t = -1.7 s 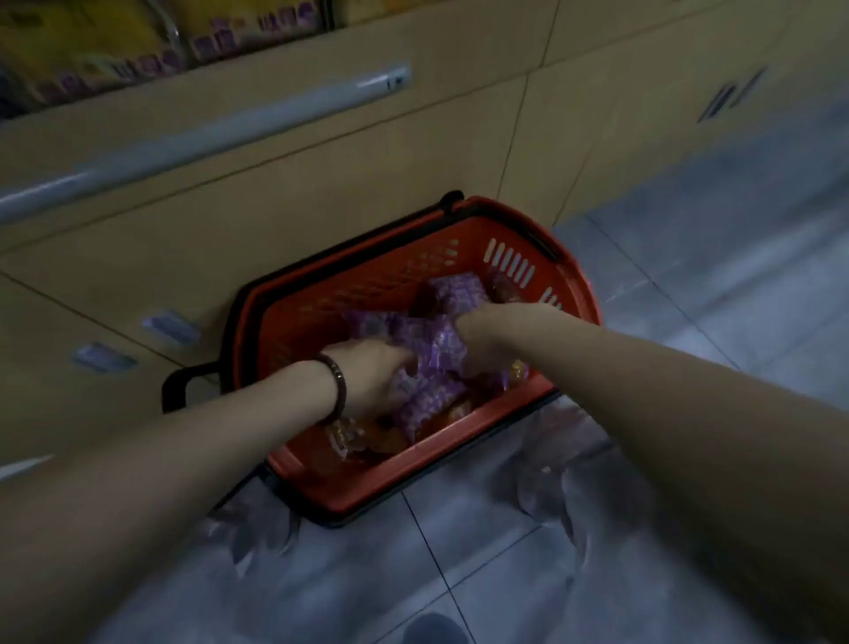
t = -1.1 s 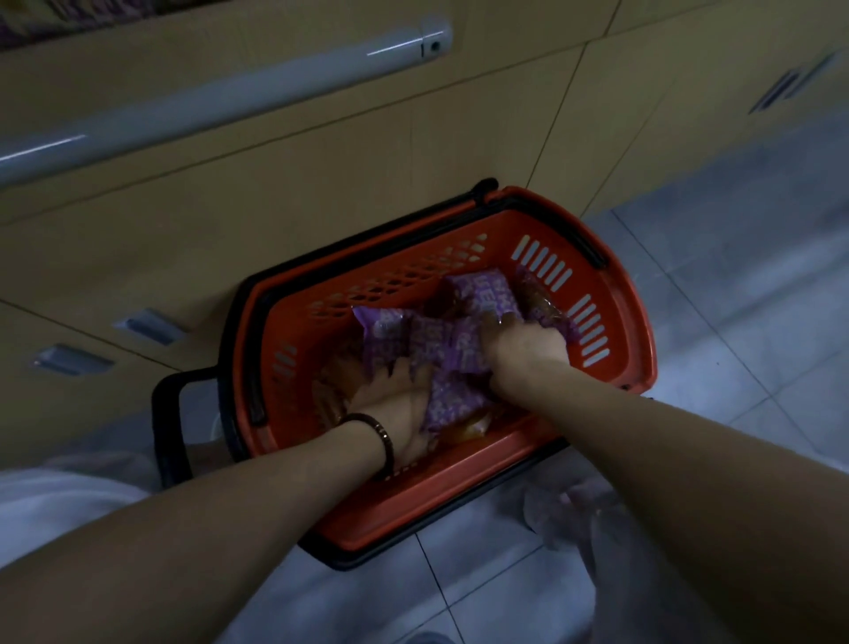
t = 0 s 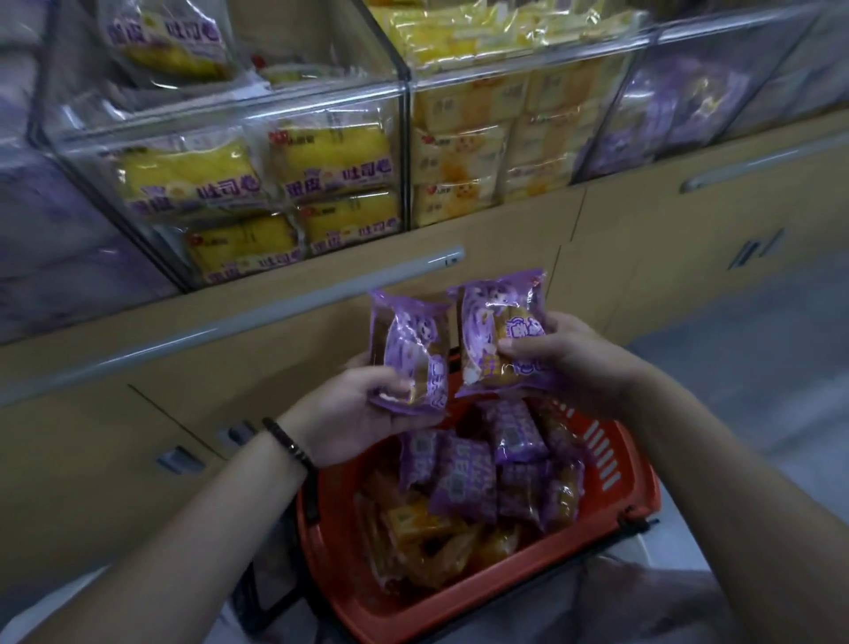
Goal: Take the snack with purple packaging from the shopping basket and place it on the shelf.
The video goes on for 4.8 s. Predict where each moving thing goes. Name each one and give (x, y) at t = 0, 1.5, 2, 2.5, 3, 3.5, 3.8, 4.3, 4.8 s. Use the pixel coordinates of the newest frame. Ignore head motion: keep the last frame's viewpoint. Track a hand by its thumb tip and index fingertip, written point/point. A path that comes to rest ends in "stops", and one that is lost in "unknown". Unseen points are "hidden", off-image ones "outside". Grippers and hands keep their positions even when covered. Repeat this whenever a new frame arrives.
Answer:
purple snack packet: (504, 332) outside outside outside outside hidden hidden hidden hidden
purple snack packet: (411, 352) outside outside outside outside outside outside hidden hidden
left hand: (413, 397)/(434, 375) outside outside outside outside outside outside outside (446, 417)/(445, 391)
right hand: (495, 360)/(484, 341) outside outside outside outside (576, 20)/(556, 2) (571, 23)/outside outside (503, 379)/(519, 385)

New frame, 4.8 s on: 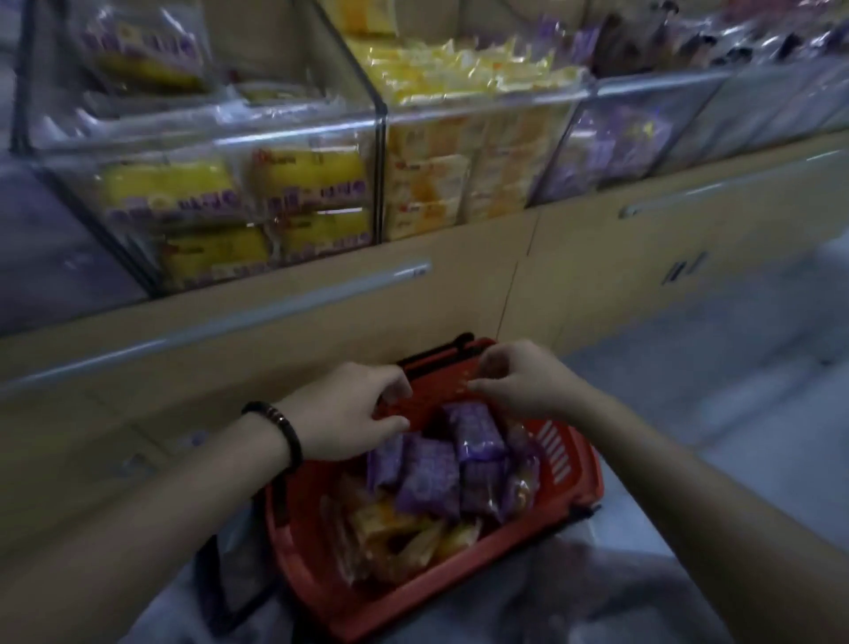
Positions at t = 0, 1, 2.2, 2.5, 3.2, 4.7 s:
purple snack packet: (474, 432) (474, 432) (467, 427) (465, 423) (419, 427) (626, 12)
purple snack packet: (428, 475) (428, 475) (349, 458) (345, 455) (329, 443) outside
left hand: (414, 418)/(414, 394) (368, 472)/(363, 458) (358, 477)/(332, 447) (350, 477)/(329, 446) (338, 468)/(319, 431) outside
right hand: (466, 383)/(480, 388) (420, 487)/(429, 440) (436, 462)/(463, 408) (437, 460)/(460, 426) (439, 435)/(434, 405) outside

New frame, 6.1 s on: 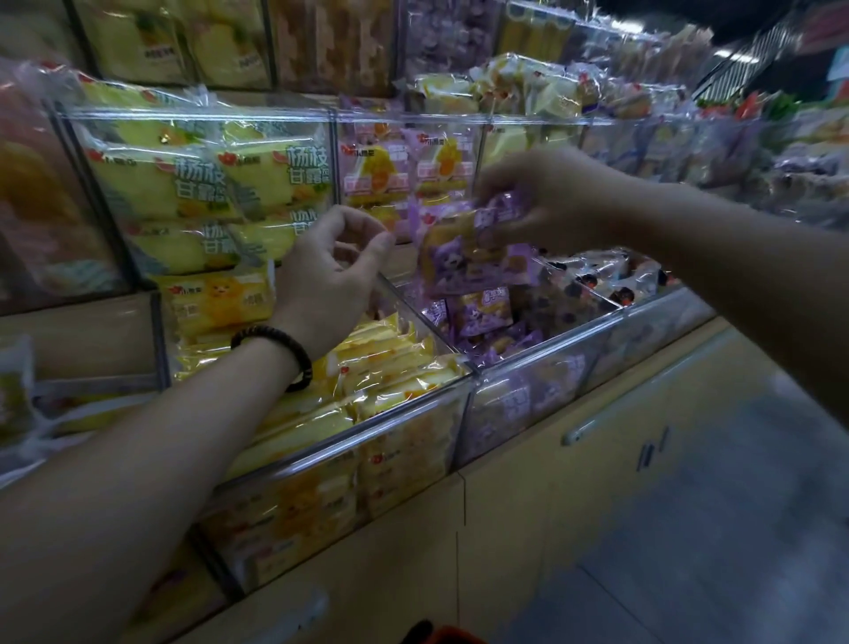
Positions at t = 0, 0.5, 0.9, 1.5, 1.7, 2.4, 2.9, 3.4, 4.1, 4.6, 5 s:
purple snack packet: (475, 248) (435, 295) (445, 300) (445, 300) (445, 300) hidden hidden hidden hidden hidden hidden
left hand: (389, 231)/(382, 235) (395, 255)/(390, 258) (394, 265)/(392, 264) (425, 639)/(424, 618) outside outside outside outside outside outside outside
right hand: (482, 237)/(481, 212) (445, 324)/(434, 302) (452, 325)/(441, 268) (453, 580)/(461, 566) outside outside outside outside outside outside outside

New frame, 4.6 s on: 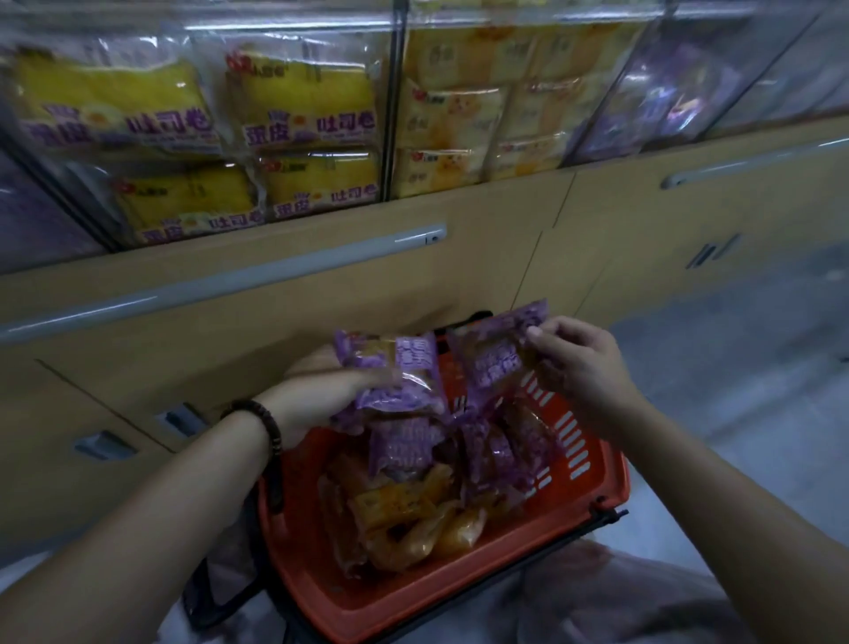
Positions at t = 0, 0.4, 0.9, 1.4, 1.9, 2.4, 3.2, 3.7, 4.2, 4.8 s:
purple snack packet: (389, 376) (378, 341) (341, 320) (370, 349) (375, 325) (420, 309) outside outside outside outside
purple snack packet: (499, 352) (482, 321) (403, 340) (447, 380) (442, 369) (497, 406) outside outside outside outside
left hand: (411, 376)/(397, 373) (402, 343)/(399, 343) (396, 335)/(392, 329) (423, 355)/(416, 347) (411, 355)/(402, 342) (462, 355)/(423, 313) outside outside outside outside
right hand: (528, 329)/(535, 352) (517, 328)/(526, 272) (432, 360)/(428, 352) (458, 366)/(463, 348) (462, 368)/(466, 336) (499, 415)/(495, 333) outside outside outside outside

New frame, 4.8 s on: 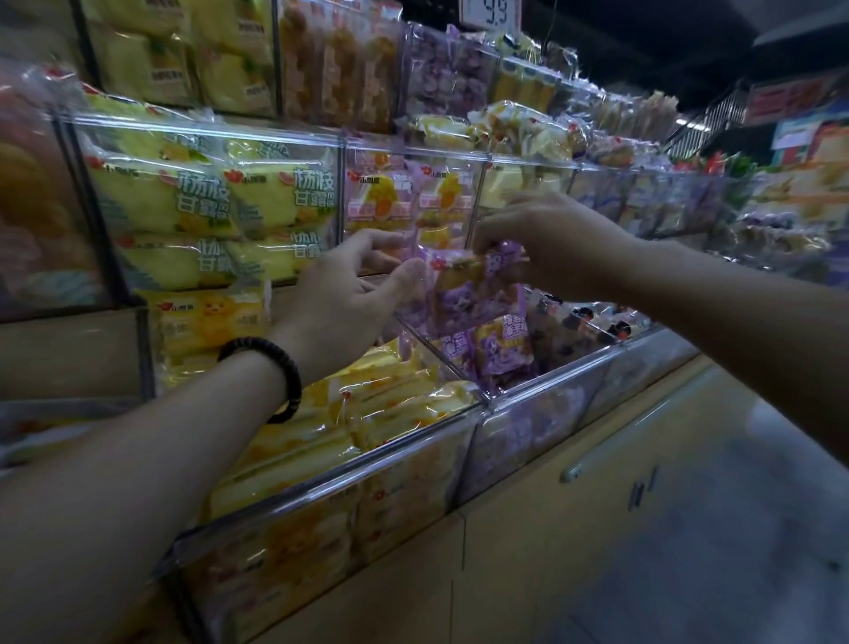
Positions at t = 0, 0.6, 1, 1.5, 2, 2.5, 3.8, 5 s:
purple snack packet: (464, 285) (465, 335) (458, 337) (458, 337) hidden hidden hidden hidden
left hand: (419, 262)/(406, 250) (441, 296)/(436, 330) (495, 390)/(485, 404) outside outside outside outside outside
right hand: (495, 280)/(476, 257) (475, 368)/(448, 314) (498, 328)/(488, 324) outside outside outside outside outside

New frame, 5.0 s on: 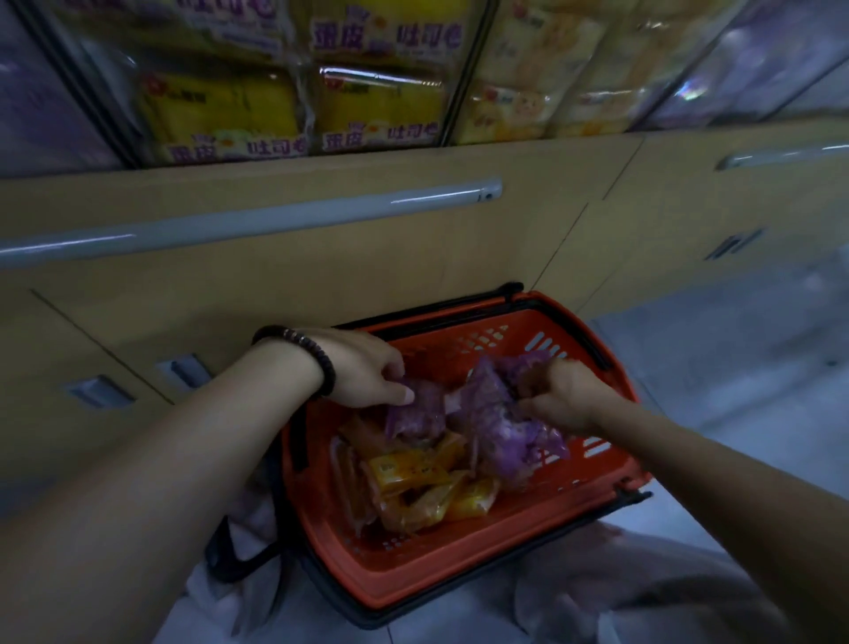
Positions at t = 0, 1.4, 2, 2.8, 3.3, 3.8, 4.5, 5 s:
purple snack packet: (504, 432) (449, 309) (459, 239) outside outside outside outside outside
purple snack packet: (520, 381) (559, 301) (542, 317) outside outside outside outside hidden
left hand: (418, 396)/(403, 377) (453, 340)/(443, 303) (464, 248)/(479, 245) outside outside outside outside outside
right hand: (518, 411)/(547, 412) (590, 299)/(568, 286) (590, 323)/(560, 299) outside outside outside outside outside

